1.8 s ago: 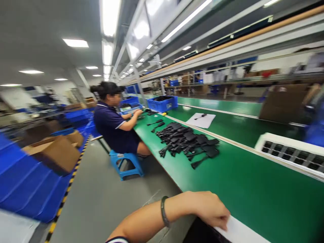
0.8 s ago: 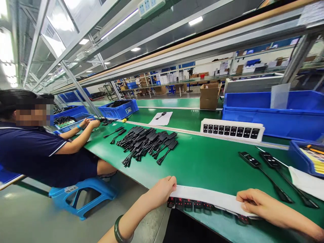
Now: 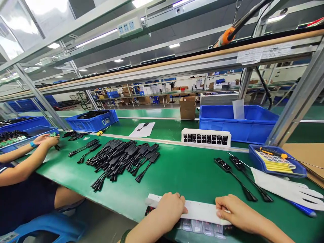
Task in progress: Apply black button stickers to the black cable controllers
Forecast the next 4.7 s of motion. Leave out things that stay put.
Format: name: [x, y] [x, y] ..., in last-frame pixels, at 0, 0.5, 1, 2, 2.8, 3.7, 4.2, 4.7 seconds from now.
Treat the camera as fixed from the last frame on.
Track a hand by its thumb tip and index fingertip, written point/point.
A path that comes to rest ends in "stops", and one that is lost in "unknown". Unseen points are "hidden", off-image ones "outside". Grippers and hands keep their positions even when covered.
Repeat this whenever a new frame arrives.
white sticker backing sheet: [195, 215] [189, 196] [183, 191] [179, 158] stops
black cable controller: [153, 157] [153, 157] [153, 157] [161, 153] [206, 180] [210, 183] stops
black button sticker: hidden [225, 200] [213, 191] [218, 164] [212, 177] [210, 181] stops
black button sticker: hidden [210, 197] [203, 190] [192, 147] stops
black button sticker: hidden [200, 196] [194, 190] [189, 150] stops
black button sticker: hidden [190, 195] [186, 190] [185, 153] stops
black button sticker: hidden [181, 194] [179, 190] [181, 156] stops
black button sticker: hidden [173, 192] [171, 190] [177, 159] stops
left hand: [188, 213]/[183, 207] [146, 190]/[157, 166] [150, 191]/[148, 168] [164, 158]/[162, 153] [213, 190]/[209, 179] [215, 194]/[213, 183] [215, 190]/[214, 183] [214, 190]/[213, 184]
right hand: [221, 213]/[223, 218] [211, 184]/[215, 190] [209, 177]/[211, 182] [227, 165]/[227, 165] [215, 169]/[217, 172] [211, 174]/[213, 176] [210, 174]/[212, 177] [210, 175]/[213, 171]

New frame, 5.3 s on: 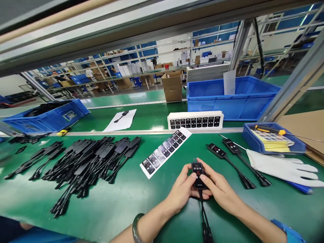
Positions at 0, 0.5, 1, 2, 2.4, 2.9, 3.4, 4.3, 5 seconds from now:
white sticker backing sheet: [165, 152] [165, 152] [165, 152] [164, 153] [172, 151] [168, 141] [166, 139] stops
black cable controller: [198, 175] [197, 181] [195, 183] [204, 160] [209, 153] stops
black cable controller: hidden hidden hidden [133, 144] [133, 144] [133, 144] [133, 139] [195, 174] [199, 174]
black button sticker: [198, 175] [197, 183] [195, 186] [204, 161] [206, 157] [209, 152] stops
black button sticker: [181, 135] [181, 135] [181, 135] [180, 136] [192, 143] [203, 127] [196, 157] [203, 172] [201, 176]
black button sticker: [177, 139] [177, 139] [177, 139] [177, 140] [185, 146] [178, 137] stops
black button sticker: [173, 142] [173, 142] [173, 142] [172, 143] [180, 148] [172, 139] stops
black button sticker: [169, 147] [169, 147] [169, 147] [167, 147] [173, 149] [166, 139] stops
black button sticker: [164, 151] [164, 151] [164, 151] [163, 151] [167, 151] [161, 141] stops
left hand: [199, 172]/[200, 170] [201, 173]/[199, 168] [199, 172]/[198, 166] [185, 167]/[182, 149] [183, 169]/[182, 153] [168, 156]/[170, 145] [133, 145]/[129, 136] [204, 188]/[197, 167] [207, 190]/[201, 169]
right hand: [200, 177]/[195, 159] [200, 173]/[194, 159] [199, 170]/[194, 160] [209, 162]/[201, 152] [193, 137]/[190, 137] [207, 127]/[207, 129] [203, 158]/[203, 157] [205, 160]/[205, 162] [200, 165]/[202, 168]

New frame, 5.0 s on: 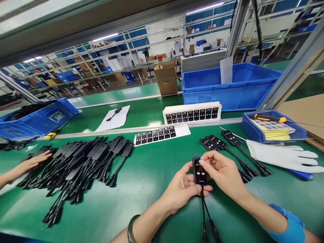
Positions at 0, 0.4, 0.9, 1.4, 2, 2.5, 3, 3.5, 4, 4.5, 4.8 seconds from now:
black cable controller: [199, 171] [200, 172] [201, 172] [193, 168] [191, 161] [204, 146] stops
black cable controller: [128, 150] [128, 150] [128, 150] [128, 150] [128, 150] [128, 150] [128, 150] [146, 144] [175, 167] [191, 168] [202, 182]
black button sticker: [200, 171] [201, 172] [202, 172] [193, 168] [191, 160] [198, 152] [204, 145] stops
black button sticker: [172, 132] [172, 132] [172, 132] [172, 132] [172, 132] [172, 132] [180, 123] [195, 158] [201, 166] [204, 164] [202, 168]
left hand: [209, 187]/[201, 164] [209, 184]/[201, 164] [209, 185]/[202, 166] [190, 164]/[195, 160] [190, 160]/[192, 155] [163, 149]/[157, 140] [155, 147]/[150, 140] [149, 150]/[146, 145] [171, 150]/[178, 171] [203, 182]/[195, 162] [213, 192]/[206, 179]
right hand: [200, 161]/[202, 163] [200, 162]/[202, 163] [200, 160]/[202, 158] [189, 183]/[189, 153] [190, 165]/[188, 148] [190, 137]/[184, 130] [185, 120]/[186, 122] [201, 157]/[203, 154] [208, 157]/[208, 159] [208, 154]/[208, 157] [205, 157]/[205, 158]

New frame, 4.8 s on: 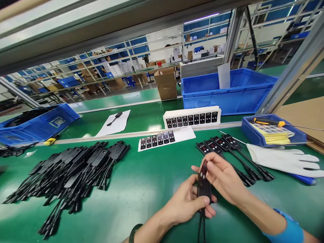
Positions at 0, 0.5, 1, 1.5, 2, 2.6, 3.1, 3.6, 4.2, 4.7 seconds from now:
black cable controller: [204, 188] [200, 180] [202, 179] [203, 180] [203, 180] [197, 177] [194, 176] [210, 149] hidden hidden
black button sticker: [204, 173] [204, 173] [203, 178] [203, 180] [204, 179] [197, 177] [194, 176] [210, 149] hidden hidden
black button sticker: [171, 136] [171, 136] [171, 136] [171, 136] [171, 136] [171, 136] [171, 136] [171, 136] [172, 139] [196, 152]
left hand: [216, 198]/[208, 185] [211, 195]/[203, 172] [210, 196]/[206, 173] [211, 194]/[206, 173] [210, 193]/[207, 172] [194, 171]/[199, 171] [197, 174]/[198, 168] [180, 159]/[178, 149] [169, 153]/[161, 144] [131, 153]/[120, 148]
right hand: [206, 163]/[206, 164] [205, 162]/[205, 162] [201, 169]/[202, 170] [201, 169]/[202, 169] [201, 168]/[201, 166] [193, 190]/[191, 160] [195, 174]/[187, 163] [214, 155]/[210, 140] [171, 132]/[173, 131] [202, 144]/[204, 144]

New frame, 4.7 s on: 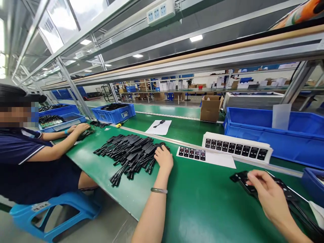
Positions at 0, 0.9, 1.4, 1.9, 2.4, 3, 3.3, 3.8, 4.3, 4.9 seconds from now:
black cable controller: [163, 148] [228, 194] [239, 201] [240, 204] [242, 206] [232, 198] [230, 195] [235, 186] [245, 182] hidden
black button sticker: [239, 177] [260, 192] [247, 196] [247, 198] [248, 200] [237, 194] [237, 191] [241, 185] [246, 182] hidden
left hand: [172, 154]/[166, 147] [240, 199]/[235, 191] [253, 220]/[243, 196] [253, 217]/[245, 198] [253, 217]/[246, 199] [232, 189]/[235, 193] [234, 189]/[233, 189] [227, 182]/[228, 178] [202, 170]/[196, 159] [201, 168]/[196, 158]
right hand: [247, 173]/[248, 174] [264, 187]/[261, 190] [244, 191]/[246, 196] [242, 192]/[245, 196] [242, 192]/[246, 196] [227, 207]/[229, 181] [238, 195]/[229, 181] [238, 194]/[237, 176] [254, 178]/[248, 172] [213, 153]/[212, 156]

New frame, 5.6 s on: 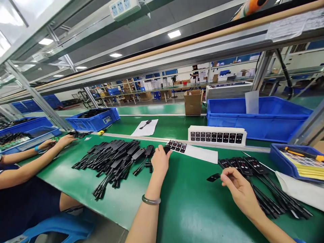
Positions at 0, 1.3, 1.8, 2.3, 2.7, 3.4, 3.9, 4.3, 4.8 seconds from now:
black cable controller: [166, 149] [220, 184] [222, 185] [221, 185] [215, 180] [227, 166] hidden hidden hidden
black cable controller: [149, 151] [149, 151] [149, 151] [149, 151] [149, 151] [149, 151] [149, 151] [149, 151] [170, 148]
black button sticker: [214, 178] [221, 182] [222, 185] [221, 184] [215, 179] [227, 166] hidden hidden hidden
black button sticker: [183, 148] [183, 148] [183, 148] [183, 148] [183, 148] [183, 148] [183, 150] [187, 143] [222, 177]
left hand: [169, 151]/[164, 150] [227, 197]/[224, 181] [228, 199]/[226, 182] [223, 187]/[225, 184] [214, 174]/[217, 174] [207, 169]/[203, 156] [210, 176]/[204, 159] [196, 163]/[191, 152] [172, 152]/[168, 146]
right hand: [221, 174]/[223, 177] [221, 174]/[224, 177] [222, 174]/[225, 179] [218, 176]/[221, 167] [213, 185]/[212, 165] [230, 171]/[226, 160] [183, 146]/[186, 147] [192, 139]/[192, 141] [227, 173]/[228, 174]

